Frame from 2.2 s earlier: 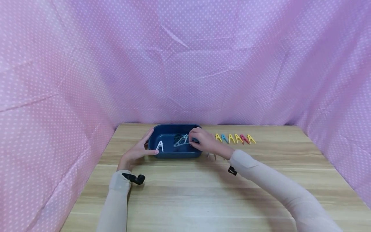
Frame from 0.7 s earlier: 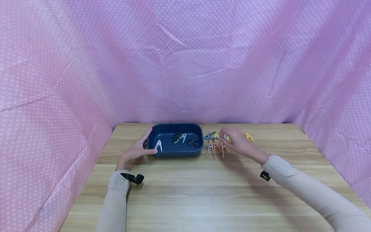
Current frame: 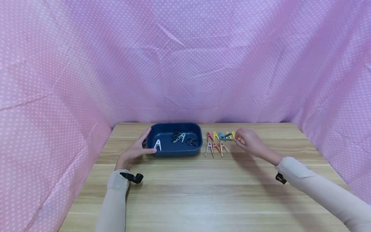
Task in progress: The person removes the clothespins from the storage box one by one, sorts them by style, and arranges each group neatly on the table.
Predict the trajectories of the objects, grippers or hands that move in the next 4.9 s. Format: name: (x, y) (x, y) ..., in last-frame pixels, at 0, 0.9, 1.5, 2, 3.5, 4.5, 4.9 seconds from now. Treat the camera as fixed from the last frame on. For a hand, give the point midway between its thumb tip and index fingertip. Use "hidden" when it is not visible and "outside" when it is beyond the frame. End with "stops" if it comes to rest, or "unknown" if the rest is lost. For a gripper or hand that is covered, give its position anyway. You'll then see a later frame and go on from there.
dark teal clothespin: (227, 137) (233, 145) (230, 147) (230, 146) (230, 146) hidden hidden
right hand: (236, 141) (242, 151) (237, 156) (237, 156) (229, 157) (225, 152) (218, 149)

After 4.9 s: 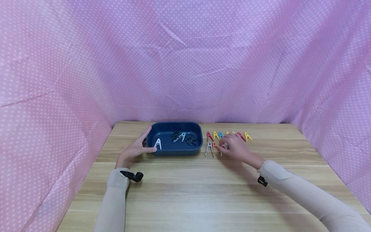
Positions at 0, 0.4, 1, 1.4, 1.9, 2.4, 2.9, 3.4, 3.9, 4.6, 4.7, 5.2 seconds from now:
right hand: (219, 149) (211, 145) (196, 142) (185, 142) (182, 141) (181, 138) (180, 138) stops

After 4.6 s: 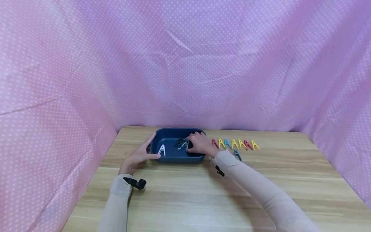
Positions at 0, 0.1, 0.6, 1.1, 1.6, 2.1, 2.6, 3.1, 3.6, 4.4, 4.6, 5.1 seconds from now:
light blue clothespin: (185, 144) (185, 145) (185, 146) (183, 143) (183, 140) (186, 141) (207, 144) (230, 149) (240, 153) (248, 157) (247, 157) (244, 157)
right hand: (184, 146) (184, 146) (184, 146) (183, 145) (182, 142) (185, 143) (208, 143) (230, 148) (241, 152) (248, 156) stops

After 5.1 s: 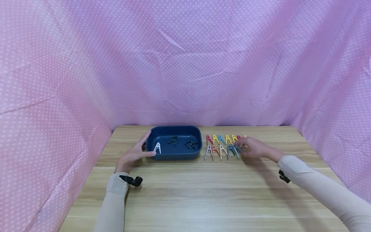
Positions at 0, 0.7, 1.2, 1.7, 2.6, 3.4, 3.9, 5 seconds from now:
right hand: (238, 151) (237, 150) (239, 151) (238, 151) (227, 145) (191, 142) (174, 143) (158, 148)

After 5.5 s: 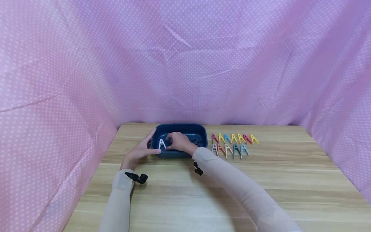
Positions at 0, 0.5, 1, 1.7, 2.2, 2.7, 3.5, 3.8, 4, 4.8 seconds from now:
white clothespin: (162, 144) (163, 144) (163, 144) (163, 146) (167, 147) (170, 144) (180, 141) (193, 140) (204, 139) (238, 141)
right hand: (164, 145) (167, 142) (170, 146) (171, 147) (174, 145) (178, 143) (189, 140) (203, 139) (214, 139) (249, 141)

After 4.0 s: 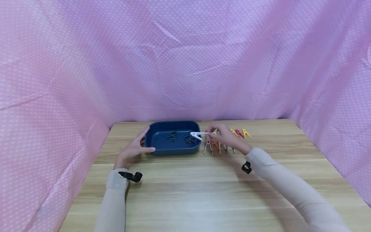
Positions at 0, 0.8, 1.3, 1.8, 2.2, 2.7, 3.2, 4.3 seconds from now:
white clothespin: (197, 135) (231, 136) (240, 137) (246, 140) (248, 143) (247, 143) stops
right hand: (207, 135) (241, 135) (252, 137) (258, 140) (259, 144) (258, 149) (255, 151) (252, 152)

